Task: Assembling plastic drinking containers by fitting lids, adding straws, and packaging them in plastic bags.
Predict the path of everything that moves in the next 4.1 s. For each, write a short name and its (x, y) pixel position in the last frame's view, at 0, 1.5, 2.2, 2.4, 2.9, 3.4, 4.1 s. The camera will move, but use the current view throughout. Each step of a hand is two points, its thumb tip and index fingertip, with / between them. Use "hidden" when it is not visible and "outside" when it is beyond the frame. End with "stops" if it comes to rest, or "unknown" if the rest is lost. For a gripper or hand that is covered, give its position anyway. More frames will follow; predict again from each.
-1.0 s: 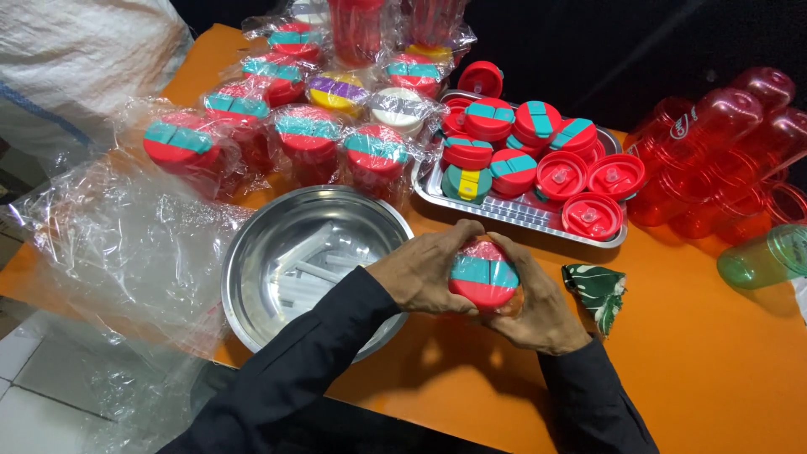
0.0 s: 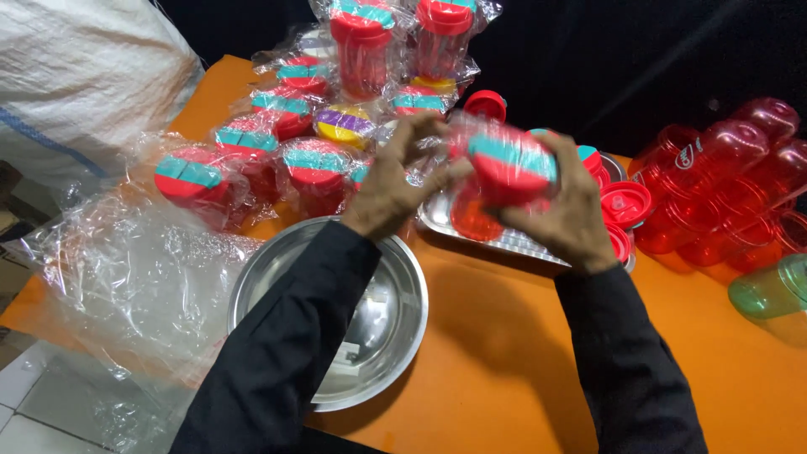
bagged red tumbler with red and teal lid: (501, 177) (420, 57) stops
left hand: (468, 173)/(445, 118) (413, 131)/(396, 91) (411, 126)/(392, 72) (415, 130)/(394, 78) (415, 129)/(393, 76) (417, 127)/(393, 79) (430, 152)/(420, 161)
right hand: (486, 206)/(530, 136) (406, 69)/(449, 9) (405, 73)/(475, 2) (397, 69)/(455, 1) (402, 78)/(492, 5) (417, 90)/(499, 24) (460, 157)/(477, 132)

